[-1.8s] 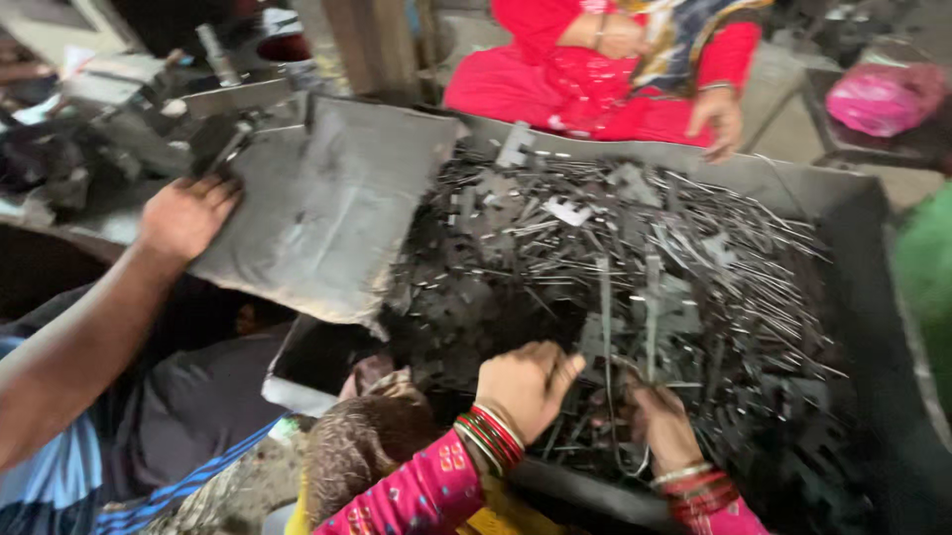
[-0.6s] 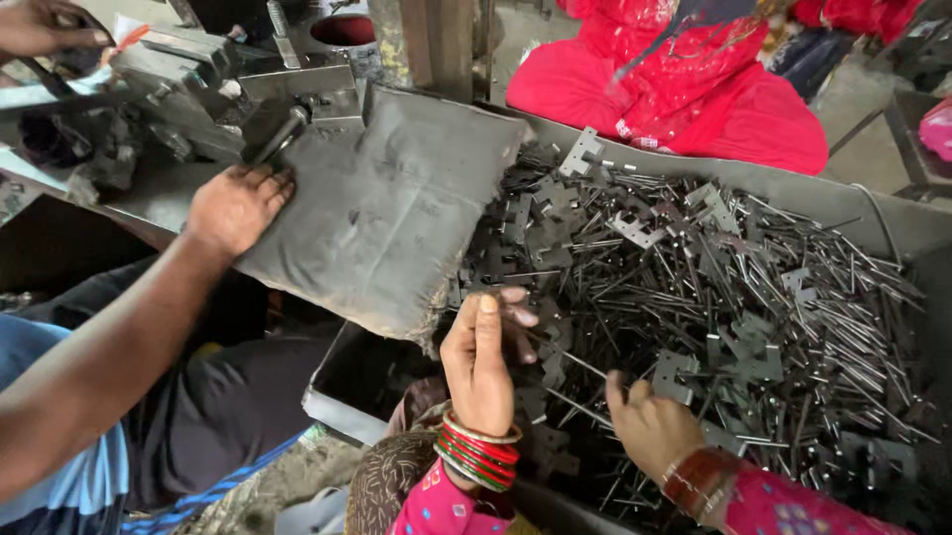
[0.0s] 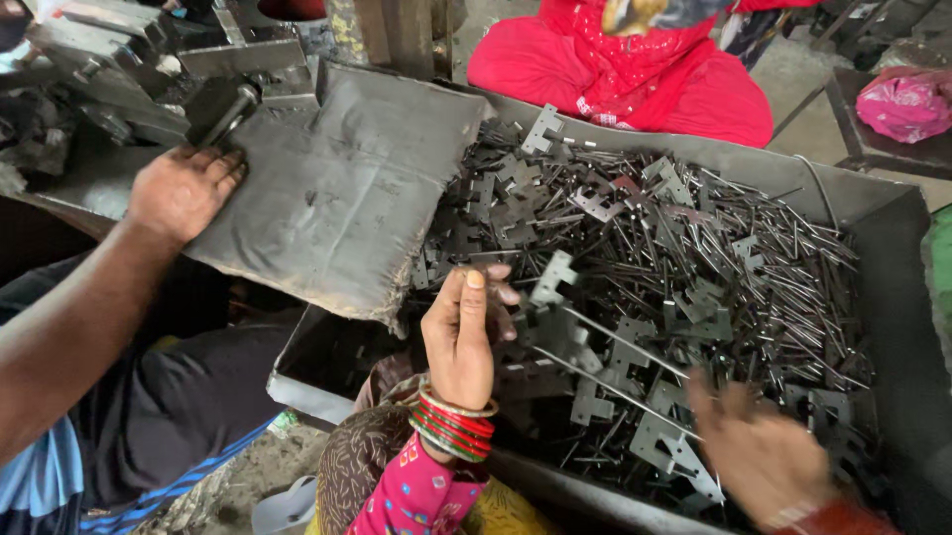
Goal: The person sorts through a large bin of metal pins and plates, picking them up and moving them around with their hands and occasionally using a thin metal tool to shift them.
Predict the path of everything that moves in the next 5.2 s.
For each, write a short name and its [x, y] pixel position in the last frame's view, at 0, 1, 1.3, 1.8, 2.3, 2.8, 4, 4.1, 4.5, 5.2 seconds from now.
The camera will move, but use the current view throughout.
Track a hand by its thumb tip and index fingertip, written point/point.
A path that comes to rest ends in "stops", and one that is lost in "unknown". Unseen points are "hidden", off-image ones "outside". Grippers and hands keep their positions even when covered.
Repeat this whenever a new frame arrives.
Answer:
thin bent metal rod tool: [617, 369] [605, 388] [647, 397] [684, 430] [570, 432] [527, 396] stops
notched steel hinge plate: hidden hidden hidden hidden hidden hidden hidden hidden [668, 347] [468, 191]
steel hinge plate with pin: hidden hidden hidden hidden hidden hidden [773, 450] [777, 449] [921, 522] [476, 188]
left hand: [473, 276]/[505, 275] [503, 287]/[532, 290] [536, 296]/[557, 302] [568, 318]/[568, 319] [555, 318]/[550, 321] [588, 377]/[563, 374] [606, 389]/[615, 371] [613, 394]/[620, 371] [650, 344]/[640, 334] [453, 239]/[435, 233]
right hand: [711, 419]/[689, 376] [702, 419]/[661, 371] [737, 446]/[707, 390] [763, 506]/[741, 441] [579, 447]/[599, 408] [703, 428]/[717, 410] [758, 452]/[782, 448] [760, 455]/[781, 446] [924, 485]/[908, 476] [700, 422]/[722, 403]

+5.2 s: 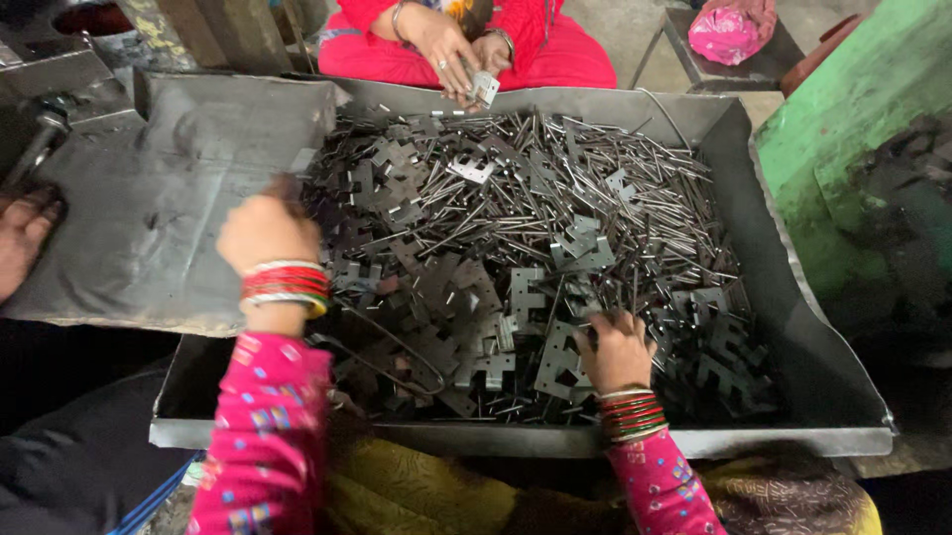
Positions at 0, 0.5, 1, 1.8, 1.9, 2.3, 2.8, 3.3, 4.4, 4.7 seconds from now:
notched steel hinge plate: [297, 166] [226, 212] [226, 212] [226, 212] [226, 212] [226, 212] hidden hidden hidden hidden
steel hinge plate with pin: [302, 160] [242, 211] [242, 211] [242, 211] [242, 211] [242, 211] hidden hidden hidden hidden
notched steel hinge plate: hidden hidden hidden [501, 278] [499, 276] [486, 256] [519, 273] hidden [186, 223] [186, 223]
steel hinge plate with pin: hidden [594, 338] [611, 330] [622, 316] [623, 314] [628, 307] [528, 285] hidden [203, 224] [203, 224]
left hand: [304, 221]/[281, 218] [422, 253]/[406, 230] [486, 322]/[491, 307] [496, 285]/[484, 272] [495, 283]/[484, 270] [487, 251]/[485, 249] [505, 299]/[498, 283] [201, 206]/[198, 197] [462, 293]/[464, 296] [469, 265]/[469, 265]
right hand: [574, 336]/[587, 314] [588, 348]/[596, 327] [637, 281]/[625, 268] [545, 315]/[560, 268] [545, 317]/[562, 272] [630, 290]/[621, 276] [559, 276]/[534, 279] [532, 286]/[532, 261] [589, 280]/[561, 289] [524, 333]/[525, 313]

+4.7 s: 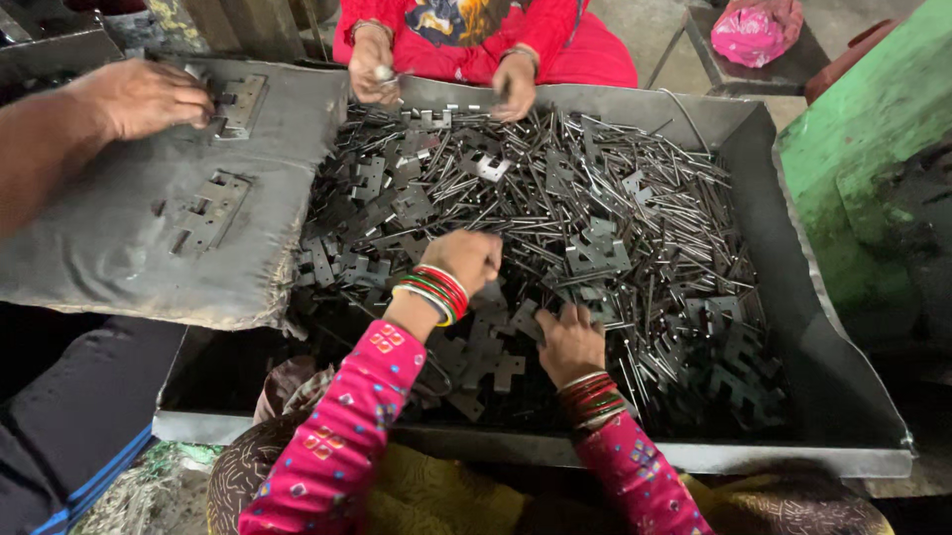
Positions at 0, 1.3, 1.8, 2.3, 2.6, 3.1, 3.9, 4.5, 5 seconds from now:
steel hinge plate with pin: hidden [198, 167] [165, 212] hidden hidden hidden hidden hidden hidden
notched steel hinge plate: hidden hidden hidden hidden hidden [560, 271] [356, 158] [208, 195] [208, 195]
steel hinge plate with pin: hidden hidden [610, 351] [726, 361] [709, 360] [687, 359] [426, 267] [222, 196] [222, 196]
left hand: [491, 267]/[491, 267] [187, 187]/[192, 195] [404, 210]/[396, 208] [497, 329]/[480, 322] [504, 327]/[483, 313] [550, 274]/[549, 267] [357, 186]/[357, 191] [437, 216]/[416, 211] [524, 360]/[523, 346]
right hand: [542, 338]/[544, 318] [574, 363]/[594, 343] [591, 366]/[607, 351] [728, 337]/[699, 335] [581, 361]/[588, 348] [666, 354]/[654, 339] [615, 363]/[635, 354] [636, 355]/[655, 357] [735, 360]/[705, 354]

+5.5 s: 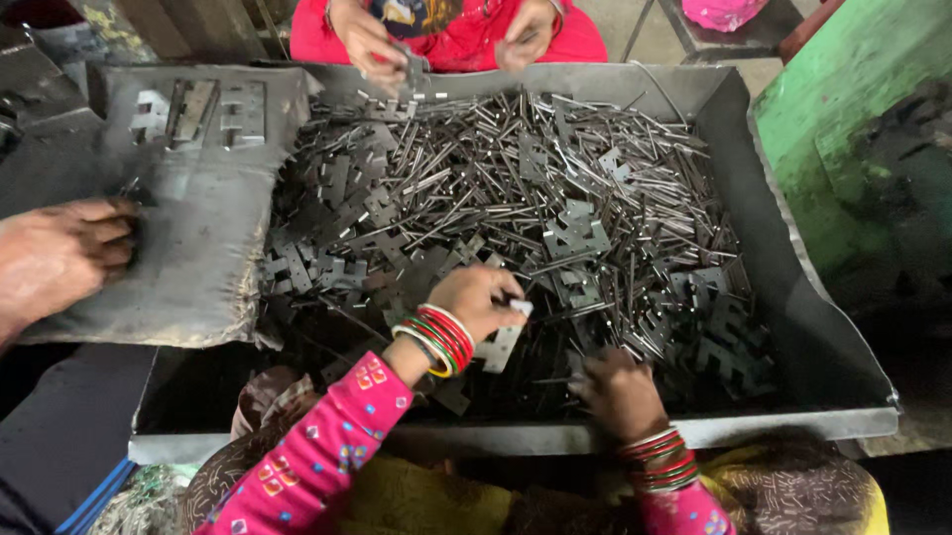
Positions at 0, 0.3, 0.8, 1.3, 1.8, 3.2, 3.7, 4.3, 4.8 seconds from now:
notched steel hinge plate: [503, 336] [520, 255] [563, 314] [401, 195] [218, 164] [143, 222] stops
steel hinge plate with pin: [662, 355] [665, 356] [569, 329] [407, 192] hidden [161, 223] stops
notched steel hinge plate: hidden hidden hidden hidden hidden [541, 285] [516, 274] [370, 173] [372, 174]
steel hinge plate with pin: hidden hidden hidden hidden [687, 347] [634, 366] [524, 269] [375, 172] [379, 172]
left hand: [516, 316]/[515, 295] [495, 265]/[506, 238] [548, 344]/[543, 318] [389, 218]/[382, 202] [212, 189]/[216, 178] [514, 234]/[540, 266] [495, 285]/[495, 270] [358, 194]/[360, 177] [356, 193]/[363, 167]
right hand: [580, 386]/[587, 365] [659, 349]/[648, 337] [586, 344]/[569, 333] [636, 339]/[649, 338] [713, 331]/[694, 321] [637, 341]/[623, 327] [588, 342]/[600, 328] [619, 336]/[632, 334] [638, 335]/[630, 322]

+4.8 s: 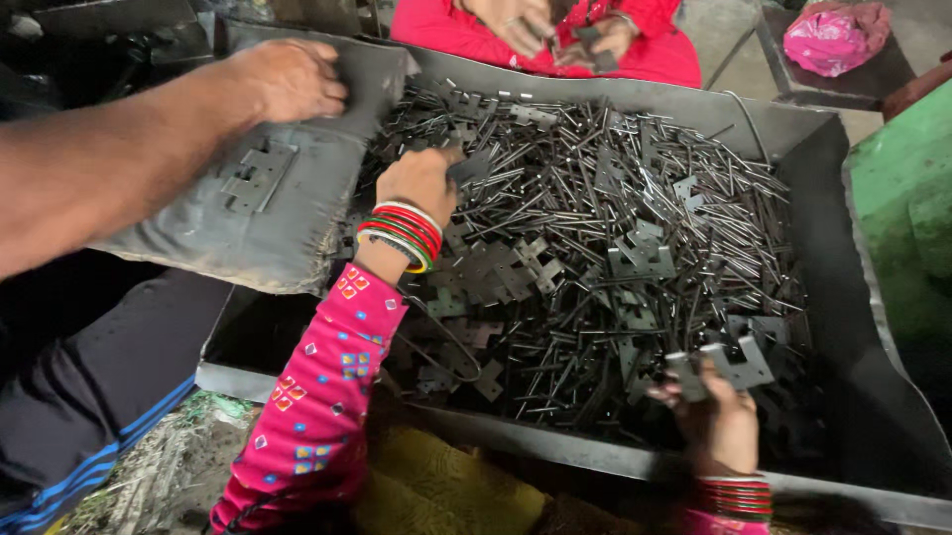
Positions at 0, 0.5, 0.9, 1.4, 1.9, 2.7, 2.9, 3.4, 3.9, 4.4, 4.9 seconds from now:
notched steel hinge plate: [470, 166] [239, 125] [212, 182] stops
steel hinge plate with pin: [478, 165] [245, 125] [226, 181] [226, 181] [226, 181] [226, 181] [226, 181] [226, 181] [226, 181] hidden hidden
notched steel hinge plate: hidden hidden hidden hidden [571, 270] [617, 333] [611, 336] [490, 239] [351, 127] [256, 156] [165, 185]
steel hinge plate with pin: [721, 367] [725, 358] [720, 373] [713, 390] [706, 409] [627, 348] [624, 330] hidden hidden hidden [188, 185]
steel hinge plate with pin: hidden hidden hidden hidden hidden hidden hidden [665, 351] [657, 360] [656, 365] [709, 380]
left hand: [449, 182]/[461, 158] [229, 148]/[235, 125] [339, 104]/[316, 98] [529, 290]/[530, 285] [565, 247]/[561, 248] [599, 354]/[602, 336] [597, 331]/[603, 307] [553, 242]/[560, 222] [331, 147]/[337, 131] [177, 146]/[174, 140] [502, 263]/[499, 258]
right hand: [708, 374]/[700, 359] [701, 362]/[694, 356] [630, 388]/[671, 376] [666, 382]/[686, 381] [695, 396]/[707, 384] [637, 375]/[633, 354] [631, 391]/[663, 365] [692, 382]/[697, 380] [697, 375]/[697, 375] [690, 374]/[694, 379] [765, 382]/[765, 375]

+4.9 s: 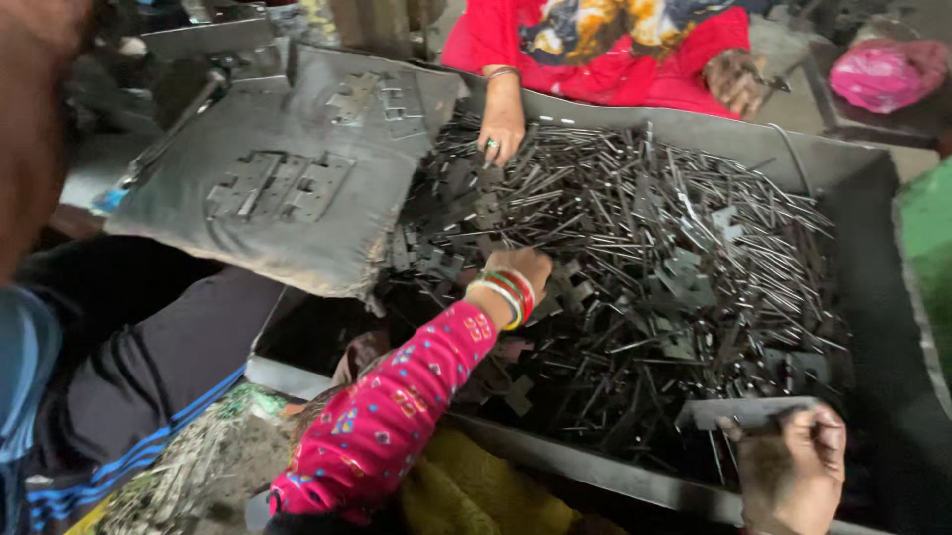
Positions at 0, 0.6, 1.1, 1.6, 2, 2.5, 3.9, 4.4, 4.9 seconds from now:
notched steel hinge plate: hidden hidden [606, 289] [659, 320] [643, 333] hidden [325, 189] stops
steel hinge plate with pin: [744, 413] hidden hidden [722, 433] [646, 336] hidden [333, 193] stops
notched steel hinge plate: hidden hidden hidden hidden hidden hidden [572, 302] [600, 254] [636, 326]
steel hinge plate with pin: hidden hidden hidden hidden hidden hidden [632, 345] [757, 401] [649, 346]
left hand: [539, 281]/[536, 275] [538, 303]/[539, 288] [603, 294]/[590, 276] [667, 330]/[656, 314] [621, 343]/[624, 329] [321, 143]/[321, 154] [578, 287]/[578, 280] [587, 259]/[599, 234] [626, 360]/[626, 336]
right hand: [804, 420]/[804, 413] [665, 381]/[692, 379] [652, 394]/[671, 383] [746, 402]/[722, 390] [673, 405]/[681, 395] [667, 428]/[693, 414] [630, 368]/[646, 343] [748, 368]/[742, 369] [666, 370]/[650, 359]

